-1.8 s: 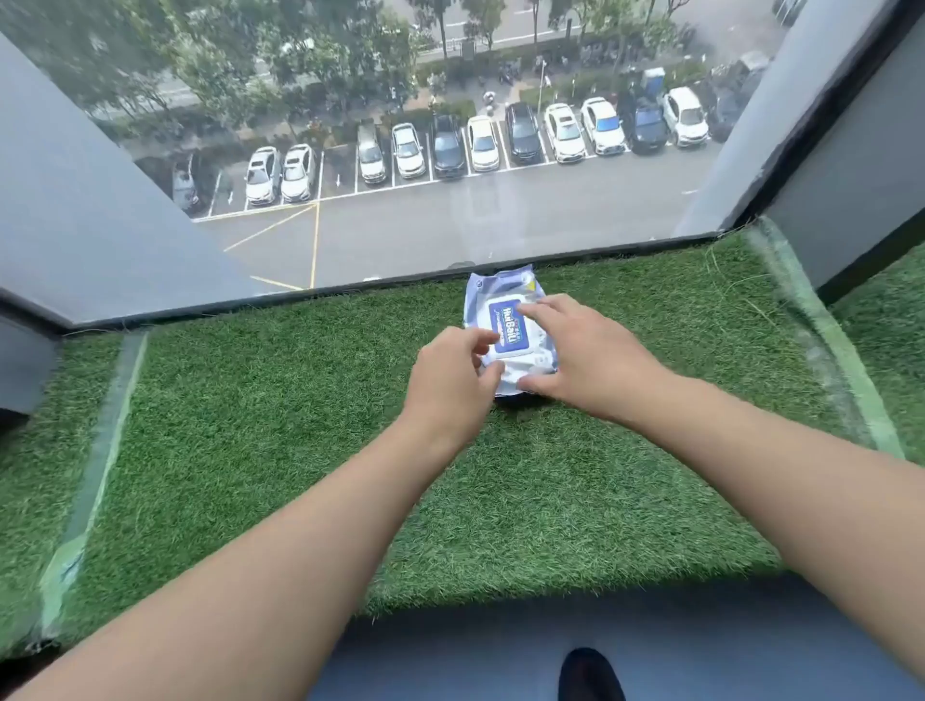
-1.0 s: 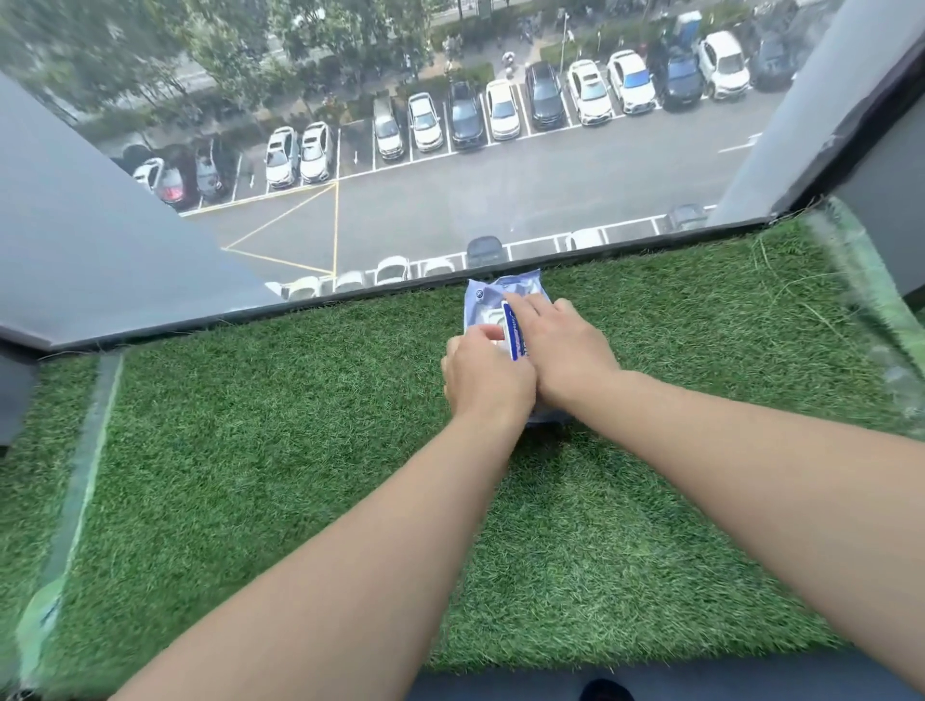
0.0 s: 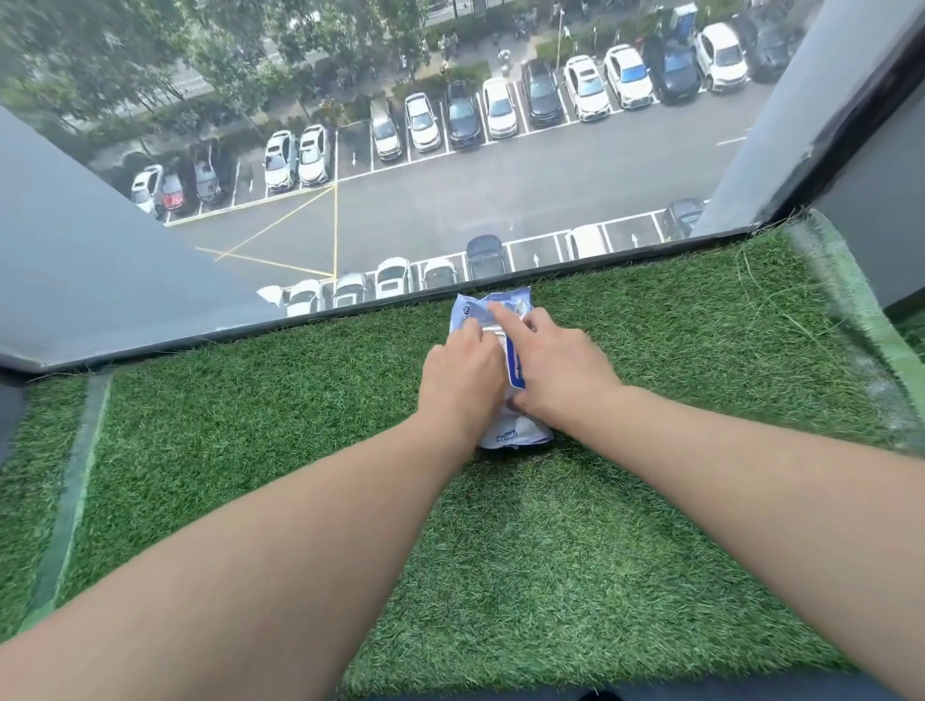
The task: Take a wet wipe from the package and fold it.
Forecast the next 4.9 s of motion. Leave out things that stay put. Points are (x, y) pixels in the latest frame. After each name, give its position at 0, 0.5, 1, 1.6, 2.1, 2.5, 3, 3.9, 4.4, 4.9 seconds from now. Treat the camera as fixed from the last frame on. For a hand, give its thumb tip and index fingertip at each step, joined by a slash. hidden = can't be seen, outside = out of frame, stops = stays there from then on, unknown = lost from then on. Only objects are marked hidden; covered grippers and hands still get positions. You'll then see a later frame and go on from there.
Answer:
white wet wipe: hidden hidden hidden (488, 367) (487, 387) hidden hidden hidden hidden hidden
left hand: (497, 360)/(489, 338) (497, 356)/(495, 346) (490, 370)/(490, 365) (476, 332)/(477, 339) (429, 313)/(458, 289) unknown
right hand: (511, 396)/(495, 297) (510, 404)/(518, 309) (506, 408)/(499, 310) (494, 408)/(503, 310) (515, 328)/(467, 324) unknown

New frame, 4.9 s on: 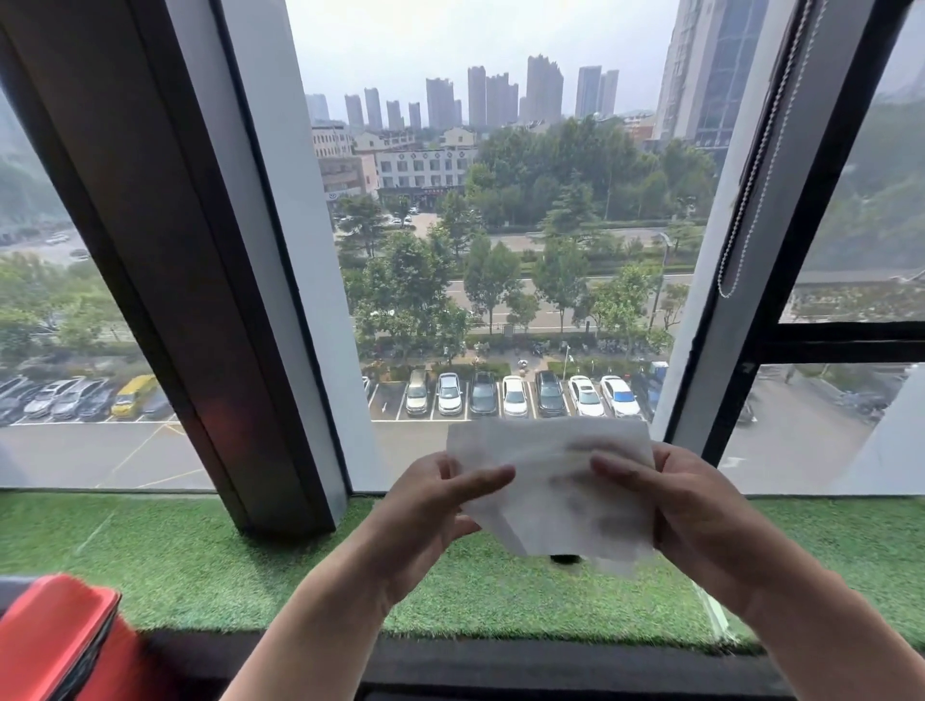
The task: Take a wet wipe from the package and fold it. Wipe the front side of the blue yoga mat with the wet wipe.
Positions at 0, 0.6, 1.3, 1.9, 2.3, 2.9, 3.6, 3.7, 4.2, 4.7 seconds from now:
white wet wipe: (552, 487) (563, 487) (540, 449) (529, 489) (461, 553) (409, 609) (329, 669) (335, 689) outside outside
left hand: (508, 477)/(506, 461) (447, 450)/(459, 474) (513, 443)/(504, 388) (502, 428)/(515, 441) (433, 501)/(418, 528) (396, 569)/(408, 572) (323, 672)/(329, 664) (331, 692)/(334, 685) outside outside
right hand: (599, 467)/(576, 462) (668, 473)/(647, 497) (564, 453)/(546, 403) (557, 455)/(530, 450) (484, 503)/(467, 502) (412, 547)/(405, 525) (411, 629)/(393, 622) (408, 655)/(397, 649) outside/(394, 698) outside

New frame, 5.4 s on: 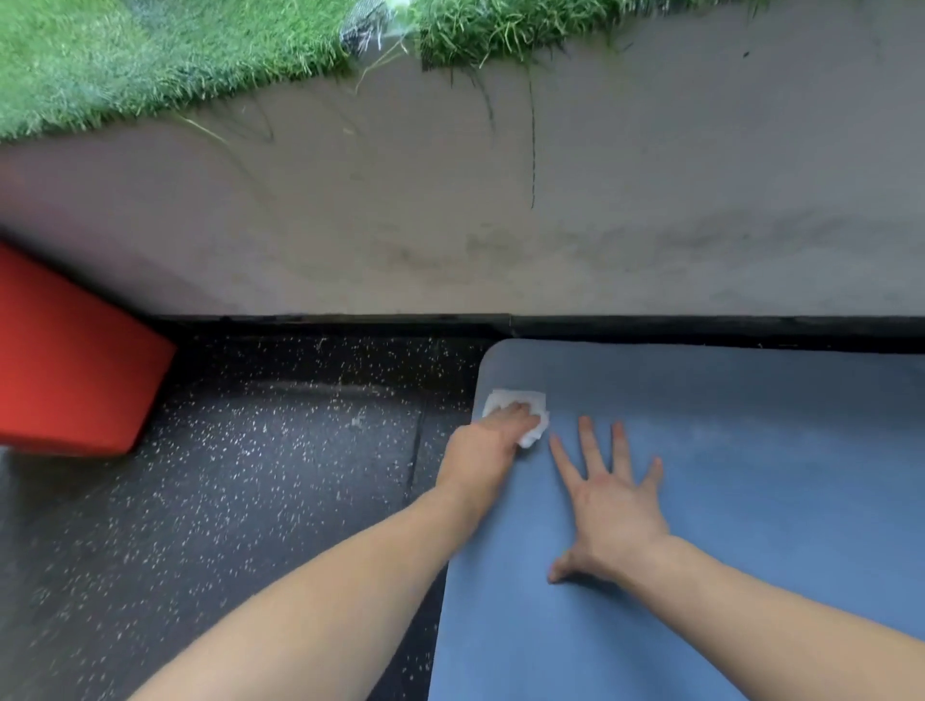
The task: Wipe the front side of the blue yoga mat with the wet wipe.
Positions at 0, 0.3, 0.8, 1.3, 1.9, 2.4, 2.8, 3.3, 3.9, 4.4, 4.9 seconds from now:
white wet wipe: (516, 415) (492, 562) (498, 593) (472, 696) outside (472, 369) (545, 375) (536, 407) (545, 532) outside outside
left hand: (510, 440)/(535, 420) (471, 587)/(509, 571) (486, 630)/(519, 602) outside/(491, 697) outside (468, 360)/(483, 368) (543, 403)/(557, 393) (525, 406)/(533, 411) (532, 547)/(544, 545) outside outside
right hand: (546, 574)/(559, 430) (546, 583)/(559, 448) outside/(561, 556) outside/(525, 674) outside (570, 528)/(603, 387) (588, 529)/(613, 388) (570, 592)/(603, 431) outside/(609, 546) outside/(592, 634) outside

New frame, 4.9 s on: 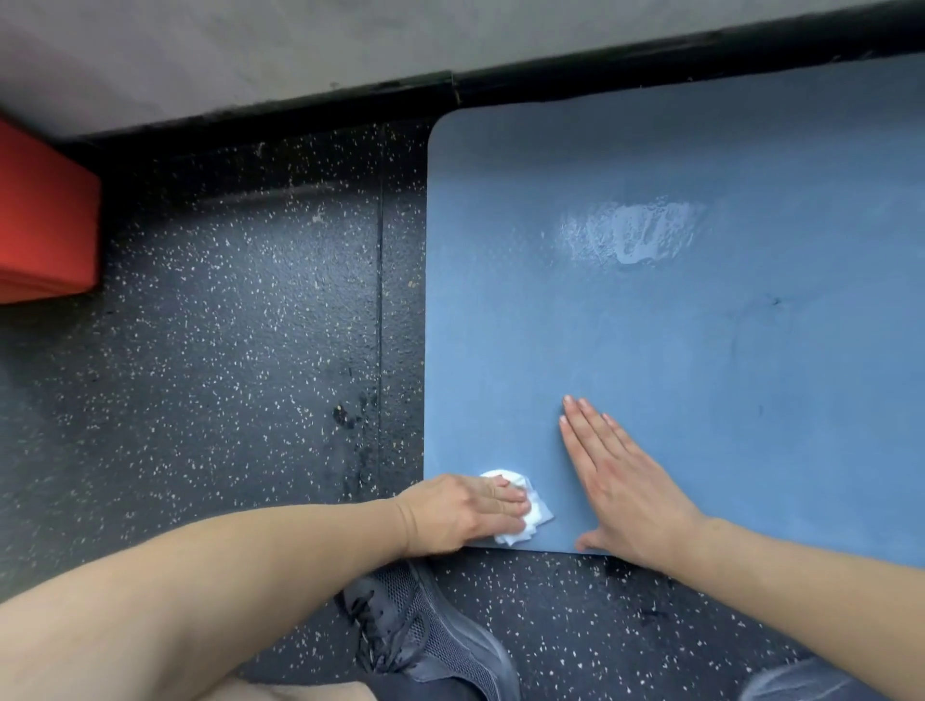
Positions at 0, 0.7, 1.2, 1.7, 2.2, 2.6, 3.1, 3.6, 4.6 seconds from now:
white wet wipe: (516, 506) (478, 164) (520, 133) (510, 136) (564, 315) (564, 336) (573, 431) (576, 549) (609, 249)
left hand: (494, 518)/(523, 517) (472, 159)/(479, 187) (521, 159)/(539, 139) (502, 132)/(515, 138) (554, 330)/(580, 322) (559, 360)/(585, 346) (562, 440)/(581, 426) (564, 552)/(587, 550) (603, 273)/(627, 266)
right hand: (582, 561)/(577, 418) (580, 316)/(598, 199) (598, 299)/(621, 170) (598, 319)/(621, 189) (605, 361)/(633, 233) (609, 471)/(613, 334) (604, 563)/(605, 412) (605, 558)/(605, 445) (662, 284)/(683, 147)

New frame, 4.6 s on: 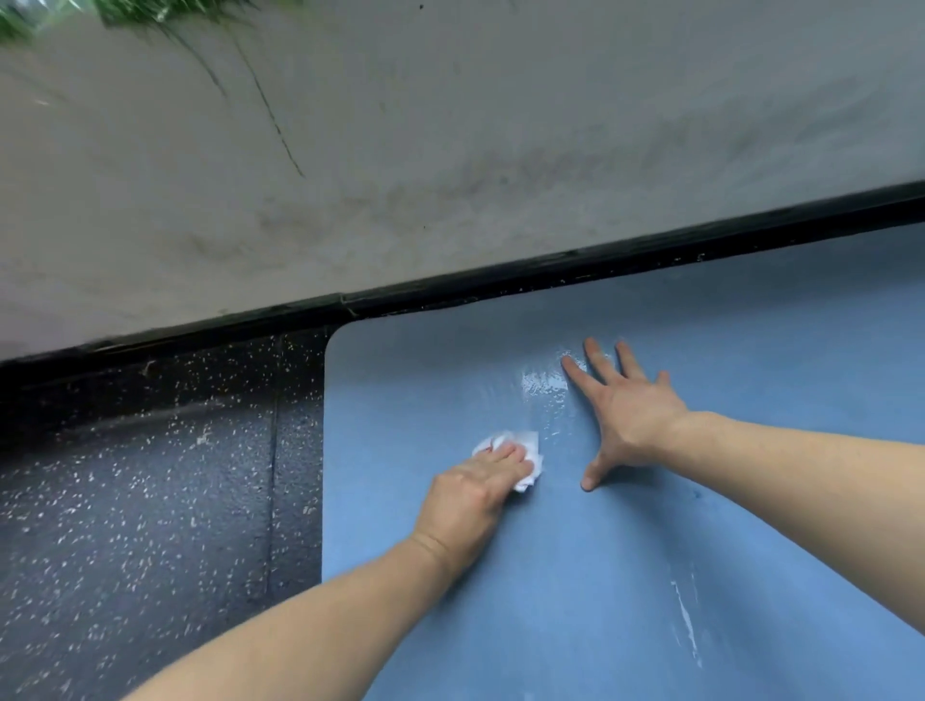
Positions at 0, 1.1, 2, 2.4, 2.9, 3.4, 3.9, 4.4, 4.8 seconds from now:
white wet wipe: (513, 458) (491, 465) outside outside (487, 315) (560, 417) (588, 573) (582, 547) outside
left hand: (511, 486)/(535, 475) (478, 480)/(493, 463) outside outside (481, 327)/(490, 314) (551, 414)/(561, 409) (582, 604)/(611, 581) (584, 573)/(602, 548) outside/(633, 689)
right hand: (575, 491)/(566, 347) (631, 604)/(629, 435) outside/(604, 657) outside/(587, 648) (670, 553)/(657, 397) (671, 557)/(661, 399) outside/(672, 529) outside/(676, 637) outside/(680, 672)

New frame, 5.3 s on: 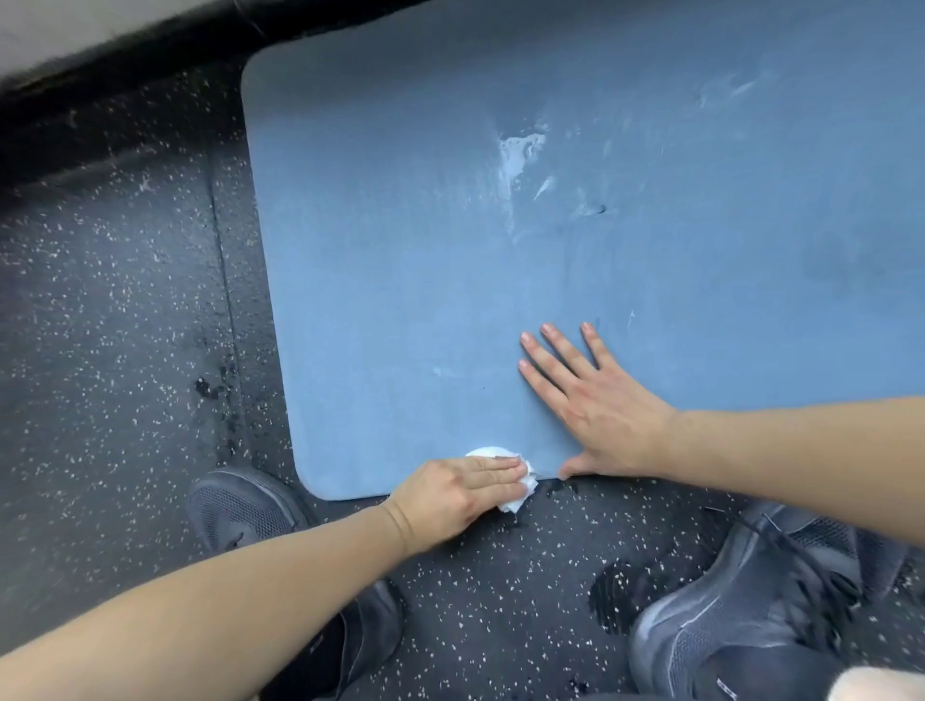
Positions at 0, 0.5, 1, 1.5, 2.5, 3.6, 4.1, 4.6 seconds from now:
white wet wipe: (504, 478) (397, 103) (512, 75) (491, 86) (555, 424) (446, 22) (559, 107) (570, 149)
left hand: (492, 486)/(524, 482) (386, 80)/(399, 92) (517, 94)/(527, 92) (487, 86)/(494, 93) (543, 436)/(572, 429) (432, 21)/(443, 66) (540, 128)/(561, 111) (550, 163)/(569, 151)
right hand: (561, 475)/(536, 357) (604, 228)/(602, 78) (640, 215)/(632, 69) (631, 239)/(648, 89) (638, 327)/(617, 183) (694, 241)/(673, 76) (697, 242)/(675, 85) (691, 276)/(668, 141)

